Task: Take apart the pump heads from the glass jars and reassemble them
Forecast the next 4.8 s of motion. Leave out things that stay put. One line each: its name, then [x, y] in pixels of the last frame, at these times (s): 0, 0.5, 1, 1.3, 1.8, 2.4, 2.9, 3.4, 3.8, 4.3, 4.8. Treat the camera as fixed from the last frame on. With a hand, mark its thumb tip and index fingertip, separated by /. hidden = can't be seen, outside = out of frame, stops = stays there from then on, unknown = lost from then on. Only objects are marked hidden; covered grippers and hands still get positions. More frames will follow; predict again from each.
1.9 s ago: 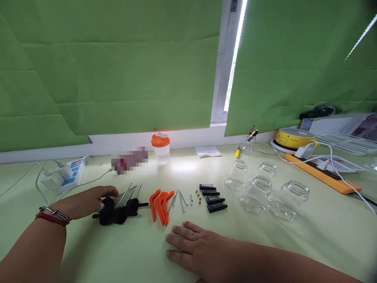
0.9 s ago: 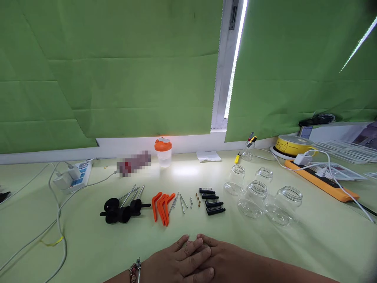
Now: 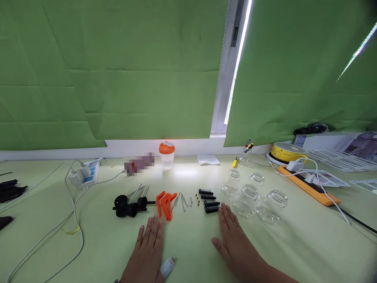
black pump head with metal tube: [142, 204] [142, 204] [142, 204] [142, 204] [142, 204] [142, 204] [145, 200] [147, 198] [147, 192] [179, 214] [179, 224]
left hand: [170, 256]/[167, 223] [167, 268]/[169, 230] [170, 248]/[167, 217] [171, 237]/[167, 208] [172, 232]/[168, 207] [161, 218]/[162, 208] [145, 199]/[142, 202] [146, 197]/[144, 192] [144, 194]/[142, 184] [172, 218]/[179, 206] [185, 233]/[186, 216]
right hand: [215, 236]/[218, 209] [211, 234]/[216, 207] [211, 254]/[202, 228] [207, 268]/[198, 254] [208, 263]/[198, 246] [202, 237]/[200, 238] [203, 202]/[200, 204] [200, 204]/[199, 208] [206, 197]/[204, 199] [208, 201]/[209, 205] [208, 207]/[210, 211]

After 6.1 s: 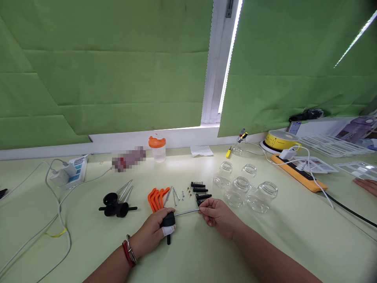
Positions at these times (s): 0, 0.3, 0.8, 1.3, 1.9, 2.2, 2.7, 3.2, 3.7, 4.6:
right hand: [199, 209]/[203, 209] [200, 209]/[203, 209] [200, 208]/[202, 210] [198, 206]/[204, 216] [197, 206]/[203, 215] [196, 204]/[202, 217] [199, 207]/[199, 210] [199, 204]/[201, 219] [199, 209]/[202, 216] [199, 210]/[202, 214]

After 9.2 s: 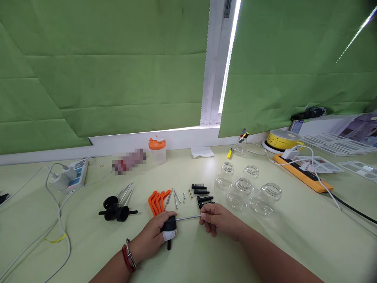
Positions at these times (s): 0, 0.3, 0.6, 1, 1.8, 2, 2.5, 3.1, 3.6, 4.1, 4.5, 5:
black pump head with metal tube: [170, 225] [169, 225] [169, 225] [162, 220] [137, 208] [133, 210] stops
black pump head with metal tube: [122, 214] [122, 214] [122, 214] [122, 214] [122, 213] [122, 213] [122, 213] [120, 203] [164, 232] [159, 233] stops
small brass nut: [191, 198] [191, 198] [191, 198] [191, 198] [191, 198] [191, 198] [191, 198] [191, 198] [194, 205] [196, 212] [199, 217] [199, 218]
left hand: [175, 230]/[179, 217] [175, 231]/[179, 216] [173, 230]/[178, 214] [167, 222]/[170, 211] [145, 204]/[138, 201] [123, 201]/[124, 197] [116, 221]/[125, 203] [121, 206]/[123, 193] [149, 246]/[177, 221] [144, 245]/[172, 220] [142, 250]/[170, 219] [165, 244]/[170, 223]
right hand: [200, 215]/[204, 222] [200, 215]/[204, 223] [200, 214]/[204, 222] [200, 209]/[204, 224] [200, 211]/[204, 223] [200, 211]/[204, 224] [200, 212]/[204, 223] [200, 216]/[203, 222] [195, 212]/[188, 198] [199, 215]/[190, 216] [204, 217]/[201, 223] [203, 218]/[201, 223]

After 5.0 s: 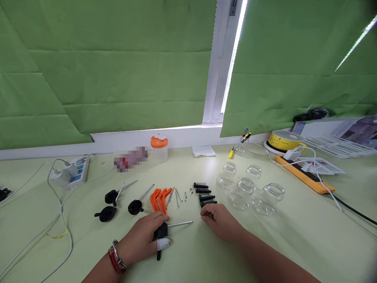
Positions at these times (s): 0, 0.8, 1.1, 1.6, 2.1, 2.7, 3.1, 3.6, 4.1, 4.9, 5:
black pump head with metal tube: [161, 231] [168, 228] [169, 227] [169, 227] [169, 227] [169, 226] [169, 226] [169, 226] [169, 226] [171, 226] [173, 224]
left hand: [167, 242]/[172, 220] [176, 233]/[177, 225] [177, 233]/[177, 225] [177, 232]/[177, 226] [177, 233]/[177, 225] [177, 232]/[177, 225] [177, 232]/[178, 224] [177, 231]/[178, 225] [177, 231]/[178, 225] [178, 230]/[178, 223] [180, 228]/[179, 223]

